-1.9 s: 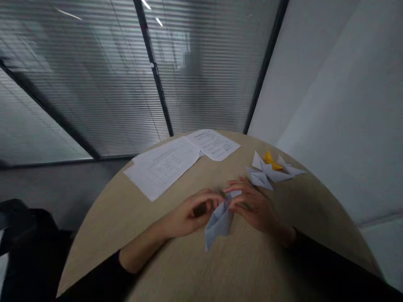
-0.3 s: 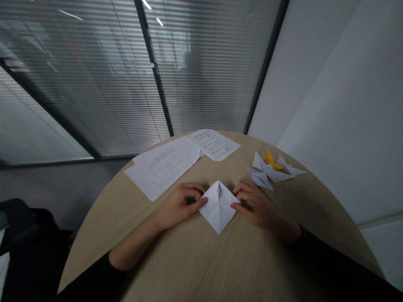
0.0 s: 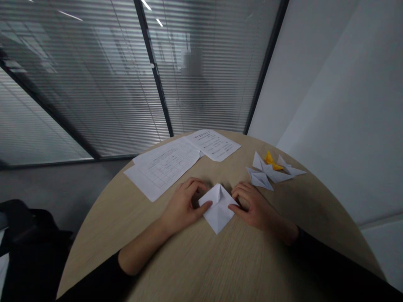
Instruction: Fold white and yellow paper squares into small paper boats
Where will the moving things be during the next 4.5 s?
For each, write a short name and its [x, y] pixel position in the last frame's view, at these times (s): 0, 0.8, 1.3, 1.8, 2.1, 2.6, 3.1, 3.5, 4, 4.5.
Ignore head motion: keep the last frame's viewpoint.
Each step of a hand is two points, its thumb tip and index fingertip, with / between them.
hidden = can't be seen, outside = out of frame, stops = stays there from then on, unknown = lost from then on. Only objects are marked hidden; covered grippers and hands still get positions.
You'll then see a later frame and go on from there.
white folded origami paper: [218, 208] [219, 209] [219, 210] [218, 216] [217, 216] [218, 216] [216, 211] [213, 216] [216, 214] [221, 210]
left hand: [210, 202]/[207, 194] [209, 198]/[208, 199] [214, 203]/[216, 203] [221, 210]/[214, 199] [211, 199]/[209, 200] [217, 204]/[214, 203] [215, 205]/[215, 205] [217, 205]/[215, 205] [217, 205]/[215, 204] [212, 205]/[212, 209]
right hand: [230, 204]/[235, 205] [229, 204]/[235, 209] [227, 207]/[232, 212] [227, 214]/[232, 217] [227, 215]/[231, 218] [227, 213]/[231, 217] [229, 206]/[229, 189] [227, 212]/[226, 195] [227, 209]/[225, 197] [234, 204]/[231, 207]

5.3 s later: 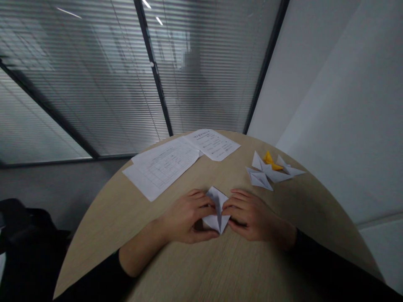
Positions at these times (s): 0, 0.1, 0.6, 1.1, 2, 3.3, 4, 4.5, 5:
left hand: [218, 235]/[219, 220] [219, 230]/[220, 218] [216, 218]/[217, 216] [213, 217]/[214, 216] [212, 217]/[215, 218] [209, 224]/[210, 228] [212, 223]/[213, 224] [218, 219]/[214, 215] [218, 229]/[215, 216]
right hand: [229, 221]/[221, 220] [226, 227]/[220, 219] [224, 221]/[221, 223] [225, 222]/[221, 222] [225, 221]/[217, 222] [222, 234]/[213, 226] [224, 242]/[216, 228] [226, 222]/[222, 221] [226, 221]/[221, 220]

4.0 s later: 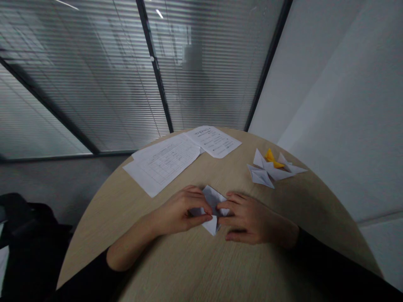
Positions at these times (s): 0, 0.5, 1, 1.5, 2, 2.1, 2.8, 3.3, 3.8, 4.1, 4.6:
white folded origami paper: [213, 210] [214, 207] [214, 208] [213, 208] [213, 208] [213, 207] [212, 201] [216, 199] [220, 210] stops
left hand: [212, 219]/[214, 221] [218, 215]/[215, 211] [218, 226]/[215, 213] [217, 221]/[210, 219] [215, 217]/[214, 214] [214, 215]/[215, 210] [208, 219]/[210, 217] [211, 207]/[213, 207] [210, 200]/[210, 197] [210, 200]/[210, 202] [210, 203]/[209, 204]
right hand: [225, 239]/[217, 224] [227, 218]/[223, 218] [226, 218]/[222, 216] [226, 229]/[215, 227] [225, 237]/[216, 224] [226, 230]/[215, 218] [226, 226]/[213, 212] [224, 215]/[219, 208] [230, 201]/[222, 190] [227, 206]/[214, 197] [229, 207]/[220, 185]

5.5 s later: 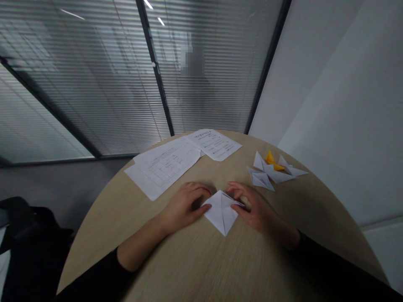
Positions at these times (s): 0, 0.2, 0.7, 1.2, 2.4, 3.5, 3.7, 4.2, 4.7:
white folded origami paper: [222, 211] [223, 205] [220, 207] [220, 203] [220, 210] [217, 200] [217, 203] [219, 206] [223, 210]
left hand: [212, 205]/[213, 200] [208, 201]/[211, 201] [210, 220]/[217, 214] [210, 206]/[210, 194] [211, 209]/[212, 212] [211, 199]/[209, 191] [209, 202]/[217, 190] [214, 201]/[215, 201] [216, 212]/[216, 214]
right hand: [234, 203]/[228, 186] [237, 201]/[233, 207] [235, 220]/[224, 209] [232, 205]/[226, 187] [227, 245]/[218, 205] [227, 209]/[222, 195] [226, 210]/[222, 194] [224, 215]/[221, 200] [225, 237]/[223, 213]

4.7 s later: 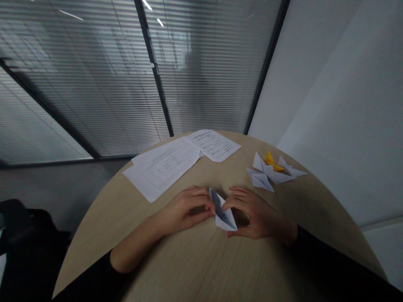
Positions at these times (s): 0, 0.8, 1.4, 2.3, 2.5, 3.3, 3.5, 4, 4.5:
left hand: [215, 214]/[215, 216] [216, 212]/[215, 212] [214, 205]/[211, 199] [216, 213]/[218, 192] [217, 215]/[217, 193] [213, 207]/[210, 206] [212, 208]/[209, 209] [209, 214]/[213, 217] [215, 213]/[212, 217]
right hand: [225, 239]/[222, 215] [226, 213]/[233, 216] [228, 203]/[222, 190] [223, 218]/[211, 195] [226, 215]/[216, 192] [226, 210]/[225, 203] [228, 208]/[229, 208] [234, 215]/[227, 218] [230, 236]/[212, 215]

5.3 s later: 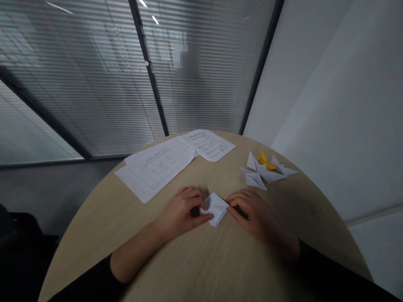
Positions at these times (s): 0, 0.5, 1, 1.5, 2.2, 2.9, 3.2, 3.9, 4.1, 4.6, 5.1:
white folded origami paper: [215, 209] [213, 206] [214, 206] [219, 207] [216, 208] [216, 204] [218, 203] stops
left hand: [213, 217]/[206, 212] [212, 220]/[207, 194] [211, 216]/[210, 186] [205, 209]/[213, 209] [212, 211]/[208, 216] [208, 204]/[214, 200] [206, 206]/[219, 199] [209, 217]/[219, 200] [209, 217]/[218, 201] [211, 233]/[220, 199] [210, 226]/[220, 201]
right hand: [228, 207]/[230, 211] [218, 211]/[216, 193] [220, 212]/[220, 184] [234, 207]/[223, 209] [222, 211]/[218, 209] [223, 205]/[219, 200] [224, 203]/[222, 200] [213, 237]/[211, 197] [224, 237]/[218, 201] [229, 237]/[221, 202] [224, 228]/[216, 199]

